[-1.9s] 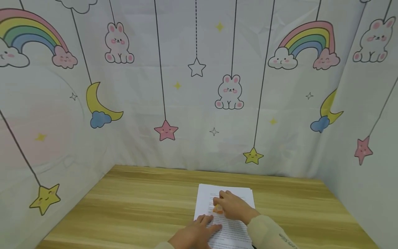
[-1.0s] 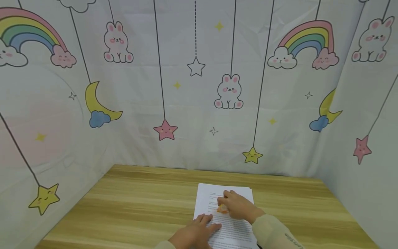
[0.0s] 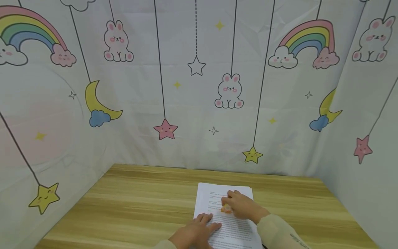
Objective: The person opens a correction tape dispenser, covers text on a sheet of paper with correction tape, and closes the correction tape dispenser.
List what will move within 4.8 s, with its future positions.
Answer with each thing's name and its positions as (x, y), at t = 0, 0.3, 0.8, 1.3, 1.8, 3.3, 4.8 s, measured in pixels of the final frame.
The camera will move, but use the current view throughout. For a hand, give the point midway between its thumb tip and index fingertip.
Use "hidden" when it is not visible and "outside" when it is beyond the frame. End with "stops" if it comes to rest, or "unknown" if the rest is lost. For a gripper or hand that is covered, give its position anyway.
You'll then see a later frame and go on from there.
orange correction tape dispenser: (226, 209) (228, 209) (230, 210) (232, 210) (234, 211) (239, 211) (249, 208)
right hand: (223, 204) (225, 204) (226, 205) (228, 205) (231, 205) (234, 206) (246, 203)

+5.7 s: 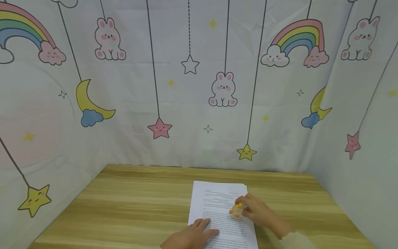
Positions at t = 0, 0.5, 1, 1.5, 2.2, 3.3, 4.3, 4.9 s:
orange correction tape dispenser: (237, 210) (234, 211) (231, 211) (231, 213) (233, 213) (242, 213) (252, 209) (238, 208)
right hand: (235, 205) (231, 207) (227, 206) (226, 208) (230, 208) (237, 209) (247, 205) (236, 205)

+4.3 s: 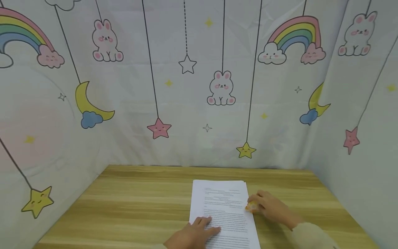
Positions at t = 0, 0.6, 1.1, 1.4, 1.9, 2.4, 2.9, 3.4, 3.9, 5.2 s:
orange correction tape dispenser: (252, 206) (238, 205) (214, 207) (210, 207) (209, 208) (208, 209) (210, 209) (210, 209) (212, 210) (218, 211)
right hand: (247, 202) (235, 202) (211, 203) (207, 203) (207, 204) (206, 206) (208, 206) (208, 206) (210, 206) (217, 207)

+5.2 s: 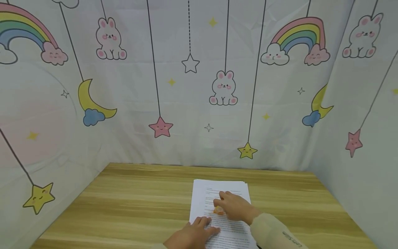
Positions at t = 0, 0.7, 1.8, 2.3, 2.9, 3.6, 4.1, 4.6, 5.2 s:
orange correction tape dispenser: (218, 211) (224, 211) (229, 212) (233, 203) (237, 211) (233, 213) stops
right hand: (217, 207) (222, 207) (226, 207) (232, 200) (233, 206) (229, 209) stops

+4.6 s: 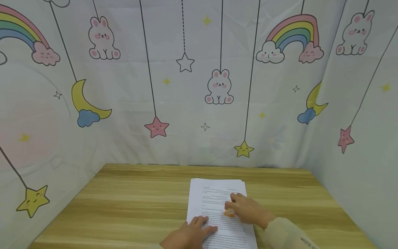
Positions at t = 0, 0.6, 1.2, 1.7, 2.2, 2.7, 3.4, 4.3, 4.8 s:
orange correction tape dispenser: (230, 213) (232, 213) (236, 214) (240, 213) (242, 214) (246, 214) (249, 214) (249, 207) (229, 208)
right hand: (226, 208) (228, 209) (231, 209) (233, 210) (236, 210) (240, 210) (243, 212) (244, 205) (226, 204)

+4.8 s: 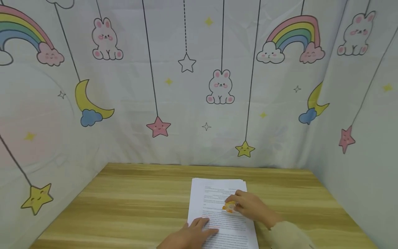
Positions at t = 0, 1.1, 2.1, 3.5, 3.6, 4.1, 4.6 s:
orange correction tape dispenser: (229, 207) (207, 211) (208, 213) (214, 211) (216, 207) (226, 206) (234, 211)
right hand: (226, 203) (204, 207) (204, 210) (210, 207) (213, 203) (223, 202) (230, 207)

